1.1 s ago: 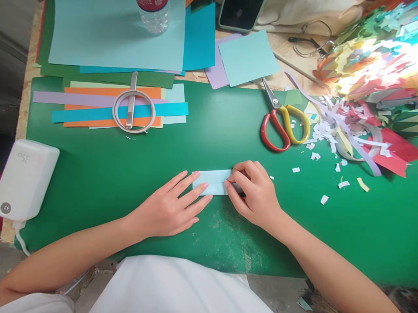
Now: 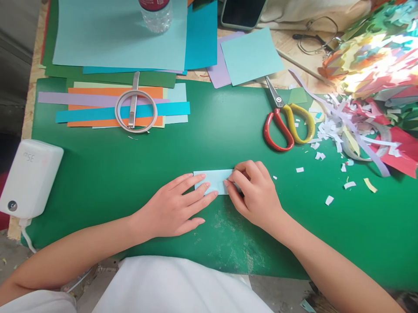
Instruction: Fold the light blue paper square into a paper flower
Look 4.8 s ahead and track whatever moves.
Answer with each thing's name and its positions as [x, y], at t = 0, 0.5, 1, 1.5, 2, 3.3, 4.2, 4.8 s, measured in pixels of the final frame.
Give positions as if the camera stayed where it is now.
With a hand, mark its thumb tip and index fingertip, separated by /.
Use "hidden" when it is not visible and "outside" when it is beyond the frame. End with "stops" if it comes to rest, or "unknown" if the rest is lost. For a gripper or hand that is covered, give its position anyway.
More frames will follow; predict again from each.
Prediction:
left hand: [203, 217]/[216, 194] [210, 221]/[219, 193] [209, 219]/[220, 193] [210, 220]/[220, 193] [209, 219]/[219, 193] [199, 205]/[198, 199] [199, 211]/[209, 195] [199, 209]/[210, 196]

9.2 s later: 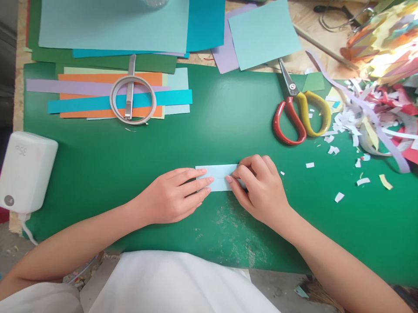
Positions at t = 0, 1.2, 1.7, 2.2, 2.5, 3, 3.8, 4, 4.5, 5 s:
left hand: [201, 198]/[208, 191] [201, 197]/[209, 191] [201, 198]/[207, 192] [200, 197]/[206, 192] [201, 197]/[204, 193] [201, 198]/[205, 192] [200, 196]/[206, 193] [200, 197]/[206, 192] [199, 197]/[210, 191] [199, 195]/[199, 193]

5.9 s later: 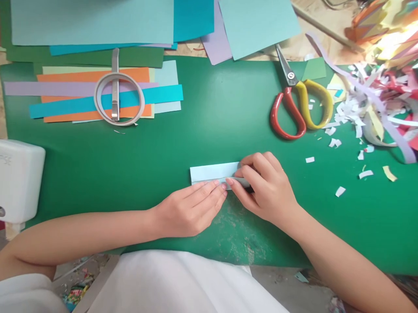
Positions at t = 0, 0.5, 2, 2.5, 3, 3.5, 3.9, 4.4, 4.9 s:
folded light blue paper: [219, 176] [219, 175] [223, 175] [212, 152] [216, 138] [216, 139] [215, 138] [221, 144] [222, 143]
left hand: [217, 208]/[227, 192] [215, 209]/[227, 189] [213, 208]/[228, 190] [215, 184]/[225, 159] [207, 145]/[227, 132] [206, 148]/[228, 130] [208, 150]/[227, 130] [209, 156]/[223, 136] [201, 166]/[218, 160]
right hand: [229, 176]/[238, 181] [229, 176]/[245, 174] [242, 173]/[252, 164] [245, 153]/[251, 149] [234, 139]/[229, 131] [219, 165]/[222, 163] [213, 164]/[212, 160] [226, 169]/[229, 169] [229, 162]/[230, 164]

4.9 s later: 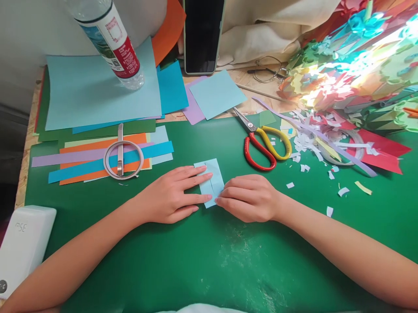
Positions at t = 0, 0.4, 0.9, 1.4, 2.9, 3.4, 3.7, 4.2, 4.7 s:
left hand: [196, 206]/[210, 198] [195, 202]/[201, 200] [194, 202]/[201, 201] [194, 205]/[201, 202] [199, 207]/[201, 201] [199, 206]/[201, 203] [199, 206]/[200, 202] [199, 206]/[200, 202] [200, 204]/[206, 199]
right hand: [219, 199]/[220, 201] [215, 187]/[215, 189] [213, 184]/[215, 188] [213, 185]/[214, 186] [219, 179]/[222, 178] [219, 183]/[221, 178] [220, 183]/[219, 179] [223, 176]/[214, 170] [224, 177]/[211, 170]

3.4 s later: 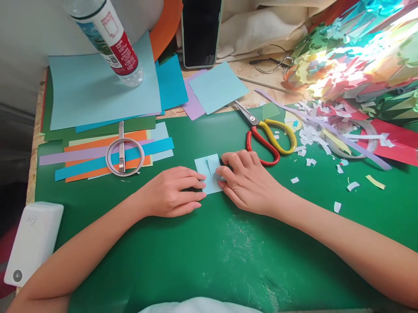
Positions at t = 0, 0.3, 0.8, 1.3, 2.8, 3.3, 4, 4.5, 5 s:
folded light blue paper: [210, 174] [210, 174] [211, 174] [211, 174] [208, 169] [205, 181] [201, 196] [204, 181] [207, 180]
left hand: [200, 202]/[201, 198] [200, 202]/[201, 198] [200, 202]/[201, 198] [201, 200]/[207, 194] [192, 179]/[199, 163] [187, 175]/[193, 176] [191, 179]/[198, 180] [193, 178]/[201, 175] [195, 181]/[205, 176]
right hand: [220, 179]/[222, 174] [221, 179]/[221, 175] [224, 172]/[215, 166] [225, 172]/[212, 166] [227, 170]/[231, 166] [223, 180]/[214, 178] [210, 200]/[208, 204] [213, 194]/[208, 192] [215, 201]/[209, 198]

